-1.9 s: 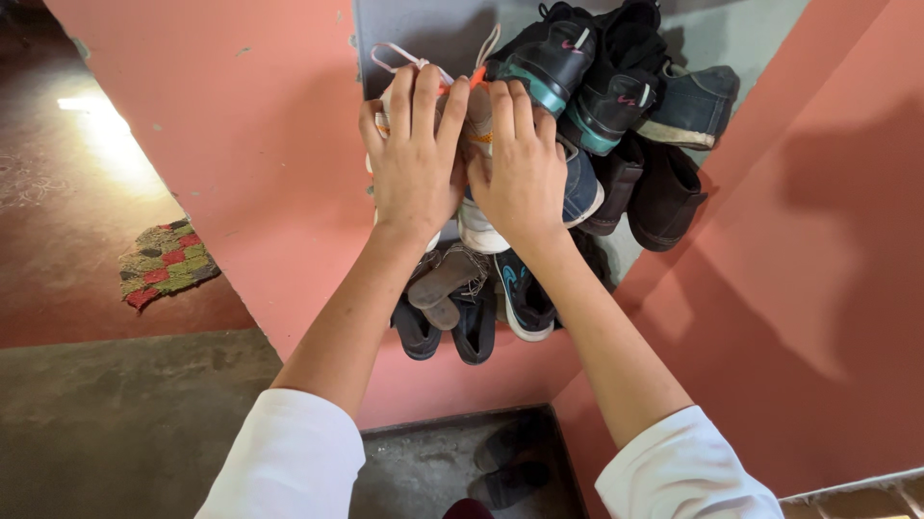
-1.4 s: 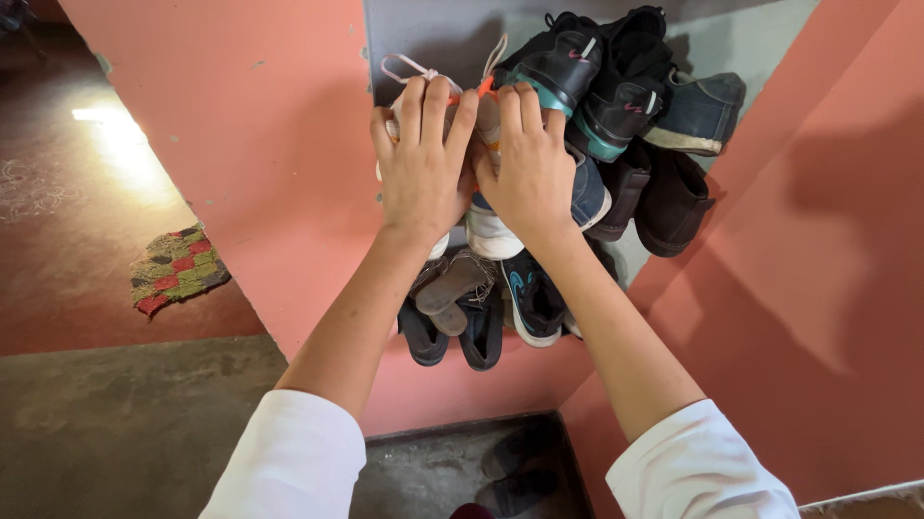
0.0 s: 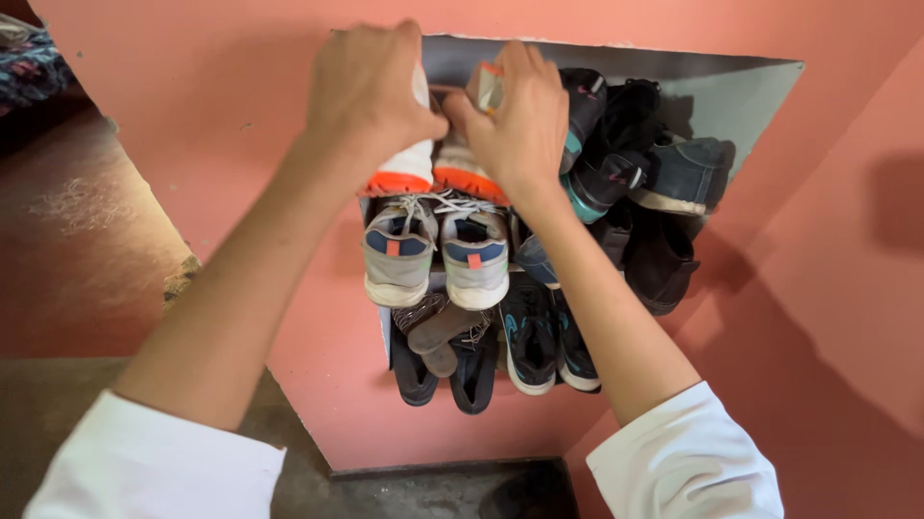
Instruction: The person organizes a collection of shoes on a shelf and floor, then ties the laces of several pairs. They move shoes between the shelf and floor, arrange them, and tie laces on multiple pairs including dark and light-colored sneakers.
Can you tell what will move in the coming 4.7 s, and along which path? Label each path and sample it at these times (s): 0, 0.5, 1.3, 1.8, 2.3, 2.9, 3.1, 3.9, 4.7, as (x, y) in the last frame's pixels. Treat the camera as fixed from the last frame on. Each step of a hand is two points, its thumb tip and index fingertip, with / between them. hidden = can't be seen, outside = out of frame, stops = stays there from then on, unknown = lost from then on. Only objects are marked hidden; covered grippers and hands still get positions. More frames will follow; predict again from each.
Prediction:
white sneaker with orange sole: (401, 144) (171, 269) (238, 504) outside outside stops
white sneaker with orange sole: (471, 151) (422, 181) (288, 449) (322, 506) outside stops
black sneaker with teal sole: (580, 108) (580, 108) (580, 108) (580, 108) (580, 108) (429, 211) (434, 210) (297, 498) (328, 498)
black sneaker with teal sole: (614, 156) (614, 156) (614, 156) (614, 156) (614, 156) (498, 183) (501, 188) (490, 387) (386, 461)
left hand: (432, 122)/(403, 69) (335, 190)/(273, 148) (255, 479)/(230, 451) (300, 471)/(292, 449) (270, 320)/(272, 285) (475, 246)/(427, 197) (468, 236)/(432, 194) outside/(323, 488) outside/(354, 496)
right hand: (454, 99)/(499, 80) (330, 98)/(348, 76) (257, 450)/(268, 426) (275, 465)/(272, 450) (305, 275)/(298, 257) (488, 203)/(503, 174) (494, 201)/(511, 180) (525, 418)/(514, 371) (388, 485)/(391, 463)

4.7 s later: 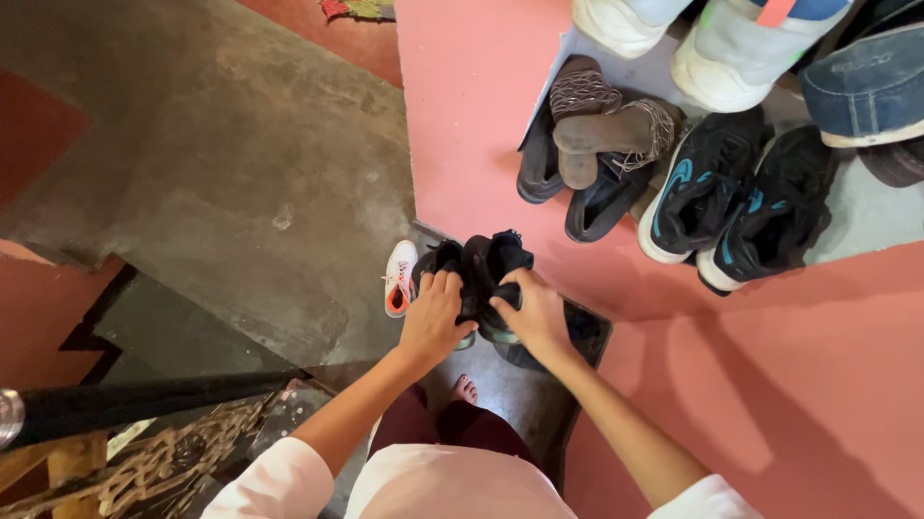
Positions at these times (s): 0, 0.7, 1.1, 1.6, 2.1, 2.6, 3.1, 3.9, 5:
black sneaker with teal sole: (440, 281) (424, 400) stops
black sneaker with teal sole: (501, 281) (488, 421) stops
navy sneaker with grey stripes: outside outside outside outside outside (462, 317) (528, 431) stops
grey sneaker with blue heel and orange tab: (628, 20) (628, 20) (628, 20) (628, 20) (628, 20) (628, 20) (628, 20) (690, 169) (417, 353)
grey sneaker with blue heel and orange tab: (751, 50) (751, 50) (751, 50) (751, 50) (751, 50) (751, 50) (751, 50) (818, 186) (489, 382)
left hand: (472, 330)/(458, 292) (561, 218)/(559, 157) outside (885, 178)/(913, 76) outside (442, 320)/(459, 287) (448, 306)/(463, 280) (672, 193)/(656, 125) (492, 375)/(496, 306)
right hand: (494, 303)/(507, 286) (613, 237)/(609, 226) outside outside unknown

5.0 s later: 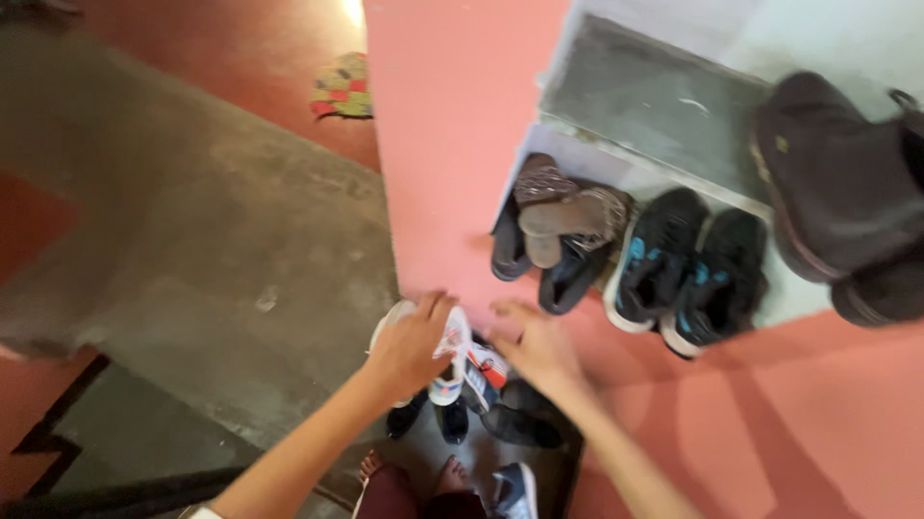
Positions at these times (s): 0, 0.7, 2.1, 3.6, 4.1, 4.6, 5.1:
grey sneaker with blue heel and orange tab: (393, 329) (392, 381) stops
grey sneaker with blue heel and orange tab: (449, 358) hidden (424, 343) stops
dark brown lace-up boot: (837, 180) (758, 173) (389, 345) stops
dark brown lace-up boot: (884, 288) (840, 238) (449, 363) stops
black sneaker with blue logo and white sole: (654, 259) (654, 259) (654, 259) (441, 341) (418, 329) (417, 369) (417, 369)
black sneaker with blue logo and white sole: (716, 281) (716, 281) (716, 281) (489, 357) (482, 362) stops
left hand: (451, 355)/(453, 298) (811, 273)/(842, 222) (531, 368)/(555, 327) (428, 400)/(449, 352) (434, 373)/(439, 335) (410, 371)/(417, 345) (444, 353)/(450, 332)
right hand: (486, 334)/(494, 303) (832, 275)/(875, 270) (623, 332)/(644, 305) (496, 402)/(510, 355) (496, 393)/(503, 381) (484, 426)/(499, 410) (479, 395)/(491, 382)

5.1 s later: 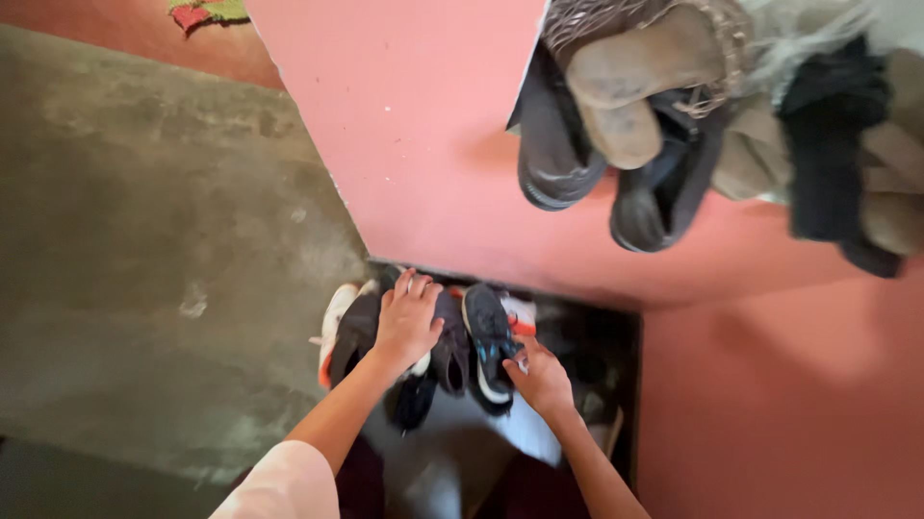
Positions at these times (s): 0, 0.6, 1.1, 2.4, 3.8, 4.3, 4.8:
dark brown lace-up boot: (450, 343) (450, 343) (450, 343) (449, 337) (427, 383) (425, 375) (415, 393)
black sneaker with blue logo and white sole: (413, 353) (413, 353) (413, 353) (379, 329) (364, 367) stops
left hand: (438, 323)/(437, 289) (433, 298)/(422, 268) (413, 349)/(410, 328) (412, 371)/(410, 360) (423, 373)/(413, 359) (418, 362)/(412, 349) (413, 389)/(416, 378)
right hand: (507, 363)/(516, 339) (495, 321)/(501, 307) (504, 364)/(508, 347) (466, 338)/(473, 339) (443, 363)/(431, 356) (436, 358)/(437, 356) (421, 376)/(425, 363)

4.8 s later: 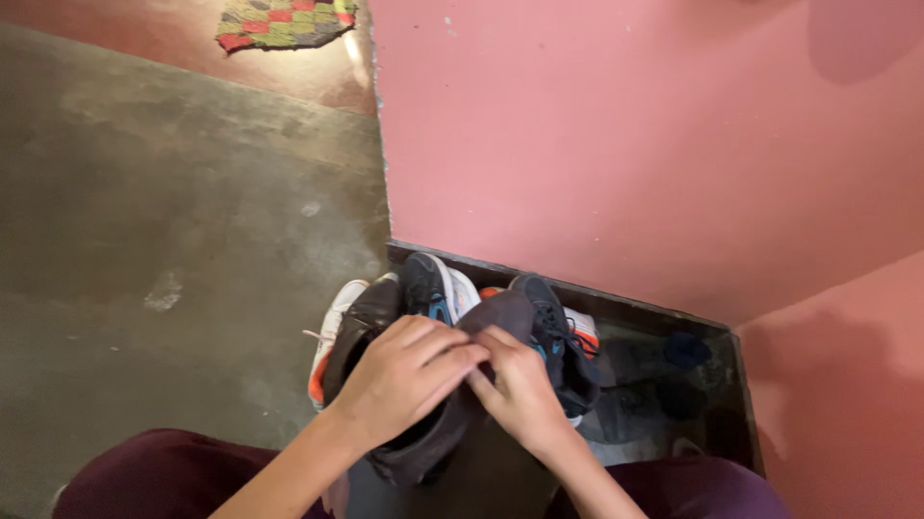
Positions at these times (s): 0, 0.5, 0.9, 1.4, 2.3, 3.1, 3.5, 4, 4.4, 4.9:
dark brown lace-up boot: (459, 389) (480, 383) (481, 371) (485, 342) (509, 360) (517, 351) (508, 349) (448, 404) (461, 354) (472, 375)
left hand: (466, 368)/(476, 348) (481, 374)/(459, 293) (451, 358)/(460, 334) (444, 352)/(454, 321) (455, 347)/(464, 325) (454, 343)/(466, 320) (461, 342)/(464, 309) (463, 354)/(460, 341) (459, 352)/(442, 341) (462, 355)/(455, 340)
right hand: (467, 371)/(475, 351) (498, 345)/(488, 337) (505, 348)/(490, 328) (549, 304)/(523, 312) (489, 334)/(499, 324) (492, 342)/(495, 324) (502, 321)/(509, 312) (469, 361)/(474, 340) (469, 362)/(472, 340) (478, 353)/(475, 336)

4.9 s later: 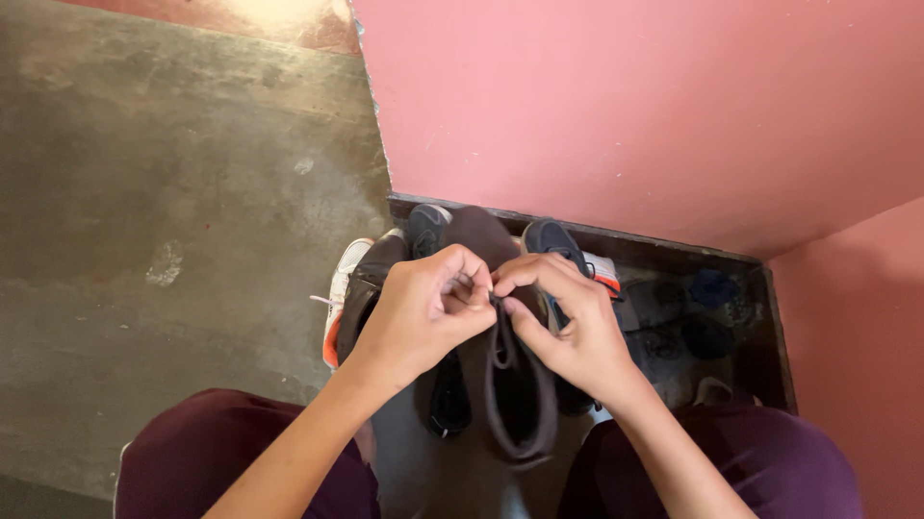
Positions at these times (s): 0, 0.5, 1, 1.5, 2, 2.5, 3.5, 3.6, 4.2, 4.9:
dark brown lace-up boot: (500, 332) (485, 348) (497, 304) (483, 351) (483, 334) (505, 393) (494, 296) (490, 285) (497, 257) (502, 251)
left hand: (491, 311)/(483, 295) (494, 325)/(485, 310) (498, 301)/(485, 303) (497, 306)/(495, 304) (471, 266)/(472, 269) (456, 248)/(458, 250) (513, 418)/(461, 350) (532, 406)/(463, 359) (511, 332)/(520, 334) (475, 323)/(480, 306)
right hand: (509, 308)/(505, 290) (509, 327)/(511, 306) (514, 294)/(515, 286) (506, 321)/(525, 288) (504, 291)/(503, 285) (541, 331)/(564, 333) (509, 302)/(537, 304) (506, 303)/(533, 303) (518, 300)/(504, 293) (509, 303)/(506, 263)

